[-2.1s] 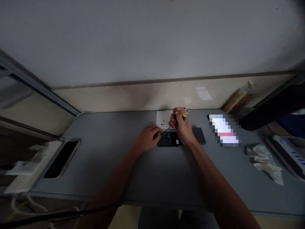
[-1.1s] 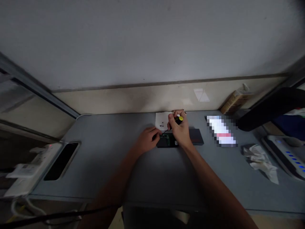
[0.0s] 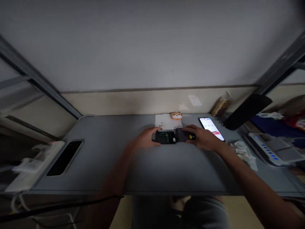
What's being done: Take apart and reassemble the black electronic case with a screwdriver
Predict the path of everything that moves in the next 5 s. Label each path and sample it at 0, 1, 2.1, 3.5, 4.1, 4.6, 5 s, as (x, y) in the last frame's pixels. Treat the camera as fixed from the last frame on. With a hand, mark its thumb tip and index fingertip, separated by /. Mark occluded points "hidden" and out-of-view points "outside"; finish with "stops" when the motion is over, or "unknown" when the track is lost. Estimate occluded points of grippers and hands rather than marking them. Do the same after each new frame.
black and yellow screwdriver: (186, 135) (197, 114) (180, 122) (176, 123) (186, 124) (186, 125) (186, 126)
black case lid: (183, 134) (175, 136) (170, 129) (171, 128) (168, 128) stops
black case base: (166, 138) (172, 141) (170, 134) (170, 134) (167, 133) stops
left hand: (160, 144)/(162, 129) (168, 145)/(170, 131) (160, 125)/(161, 130) (162, 133)/(167, 129) (163, 131)/(166, 130) (167, 132)/(169, 130) (166, 133)/(170, 131)
right hand: (187, 141)/(181, 131) (216, 97)/(195, 107) (188, 113)/(183, 120) (179, 118)/(177, 123) (192, 116)/(192, 119) (191, 117)/(192, 121) (191, 118)/(192, 122)

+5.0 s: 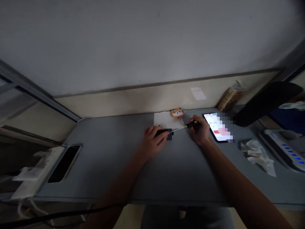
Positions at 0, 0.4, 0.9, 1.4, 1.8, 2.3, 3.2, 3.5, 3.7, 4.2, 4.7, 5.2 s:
black and yellow screwdriver: (187, 127) (180, 122) (174, 124) (179, 121) (182, 120) (185, 121) (183, 128) (182, 127) (182, 128) (183, 127) (183, 126) (172, 126)
black case lid: (164, 131) (167, 133) (165, 134) (168, 134) (169, 134) (172, 135) (171, 140) (171, 140) (171, 140) (172, 140) (171, 140) (169, 139)
black case base: (167, 137) (168, 138) (164, 138) (167, 139) (172, 140) (172, 142) (171, 134) (171, 135) (171, 135) (172, 135) (171, 135) (169, 134)
left hand: (164, 135)/(169, 133) (162, 138)/(171, 136) (154, 135)/(161, 130) (159, 138)/(159, 135) (164, 133)/(164, 135) (167, 153)/(170, 134) (156, 133)/(162, 132) (155, 135)/(163, 134) (154, 135)/(163, 134) (153, 133)/(162, 132) (154, 135)/(163, 134) (152, 135)/(160, 138)
right hand: (193, 117)/(194, 121) (182, 116)/(181, 121) (176, 122)/(175, 124) (183, 116)/(180, 121) (187, 112)/(185, 119) (187, 115)/(188, 120) (189, 124)/(186, 125) (189, 123)/(187, 125) (189, 124)/(187, 125) (190, 124)/(188, 125) (189, 122)/(187, 124) (174, 123)/(173, 126)

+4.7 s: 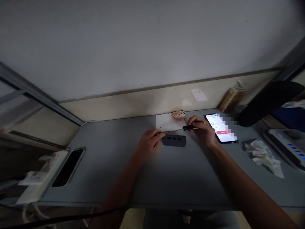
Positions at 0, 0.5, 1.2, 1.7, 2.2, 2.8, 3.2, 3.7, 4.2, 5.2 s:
black and yellow screwdriver: (185, 128) (174, 127) (182, 123) (186, 119) (192, 125) (193, 126) (193, 125) (191, 126) (191, 127) (192, 123)
black case lid: (174, 142) (172, 141) (167, 140) (171, 141) (172, 141) stops
black case base: (174, 137) (171, 136) (166, 135) (169, 137) (172, 136) stops
left hand: (157, 137)/(165, 136) (154, 137)/(162, 140) (151, 134)/(157, 138) (163, 139)/(171, 137) (167, 140)/(174, 138) (166, 140)/(176, 135) (166, 140)/(175, 132) (167, 139)/(175, 131) (166, 140)/(175, 134) (167, 139)/(164, 134)
right hand: (191, 123)/(190, 125) (176, 125)/(175, 127) (186, 120)/(186, 123) (193, 113)/(192, 117) (199, 116)/(201, 121) (199, 117)/(201, 122) (200, 117)/(201, 122) (197, 118)/(198, 121) stops

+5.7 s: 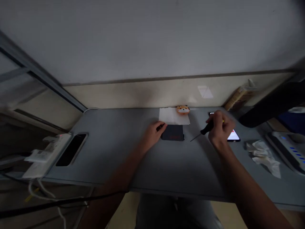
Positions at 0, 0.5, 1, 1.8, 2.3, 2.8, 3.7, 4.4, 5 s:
black and yellow screwdriver: (206, 130) (192, 140) (194, 138) (181, 141) (193, 129) (198, 125) (202, 123) (195, 128) (189, 141)
black case lid: (173, 132) (174, 134) (174, 134) (174, 134) (174, 134) (174, 134) (176, 138) (169, 140) (169, 140)
black case base: (173, 139) (175, 141) (175, 141) (175, 141) (175, 141) (175, 141) (177, 144) (168, 149) (167, 149)
left hand: (166, 125)/(166, 127) (165, 127)/(166, 126) (165, 128)/(169, 127) (163, 127)/(167, 128) (174, 137)/(172, 136) (165, 123)/(166, 125) (174, 139)/(175, 130) (167, 127)/(175, 127) (167, 128)/(174, 129)
right hand: (216, 111)/(206, 125) (196, 128)/(194, 139) (197, 128)/(195, 138) (187, 137)/(181, 143) (212, 117)/(199, 126) (216, 114)/(204, 121) (223, 112)/(209, 118) (205, 117)/(197, 126) (194, 126)/(188, 140)

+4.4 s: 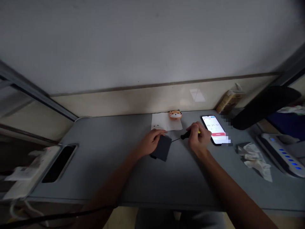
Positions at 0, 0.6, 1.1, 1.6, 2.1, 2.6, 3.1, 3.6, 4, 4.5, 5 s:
black and yellow screwdriver: (184, 135) (177, 150) (183, 146) (194, 132) (198, 128) (203, 127) (195, 141) (194, 139) (176, 146) (193, 140) (195, 138)
black case lid: (162, 148) (162, 148) (165, 149) (160, 148) (160, 148) (161, 149) (167, 146) (171, 144) (174, 145) (185, 143) (189, 142)
black case base: (160, 157) (160, 157) (164, 155) (158, 157) (158, 157) (159, 157) (166, 153) (171, 150) (165, 147) (164, 145) (173, 147)
green circuit board: hidden hidden hidden hidden hidden hidden hidden hidden (165, 145) (166, 144) (174, 146)
left hand: (159, 134)/(167, 133) (159, 135)/(166, 136) (173, 159)/(175, 152) (164, 133)/(165, 136) (159, 123)/(159, 125) (164, 145)/(167, 138) unknown
right hand: (193, 124)/(187, 133) (182, 135)/(178, 148) (192, 129)/(185, 142) (212, 118)/(200, 126) (215, 117)/(205, 123) (222, 116)/(213, 122) (200, 123)/(197, 137) (207, 131)/(194, 139) (179, 141)/(174, 148) (198, 126)/(191, 138) (206, 121)/(198, 133)

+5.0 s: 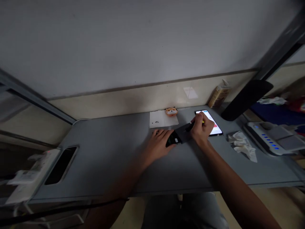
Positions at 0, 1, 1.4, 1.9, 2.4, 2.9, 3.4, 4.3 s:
black and yellow screwdriver: (190, 128) (184, 131) (189, 129) (182, 134) (184, 134) (185, 140) (191, 132) (197, 128)
black case base: (172, 141) (162, 138) stops
green circuit board: (173, 139) (169, 160) (169, 157) (169, 157) (170, 157) (169, 157) (167, 155) (168, 154)
left hand: (175, 145)/(175, 132) (173, 168)/(174, 155) (154, 132)/(157, 130) (152, 133)/(154, 134) (175, 168)/(171, 147) (175, 166)/(173, 150) (173, 167)/(169, 149) (171, 164)/(169, 148)
right hand: (199, 112)/(193, 124) (187, 116)/(186, 128) (191, 115)/(192, 126) (187, 116)/(184, 129) (191, 115)/(187, 129) (187, 123)/(187, 138) (195, 118)/(193, 131) (202, 111)/(198, 123)

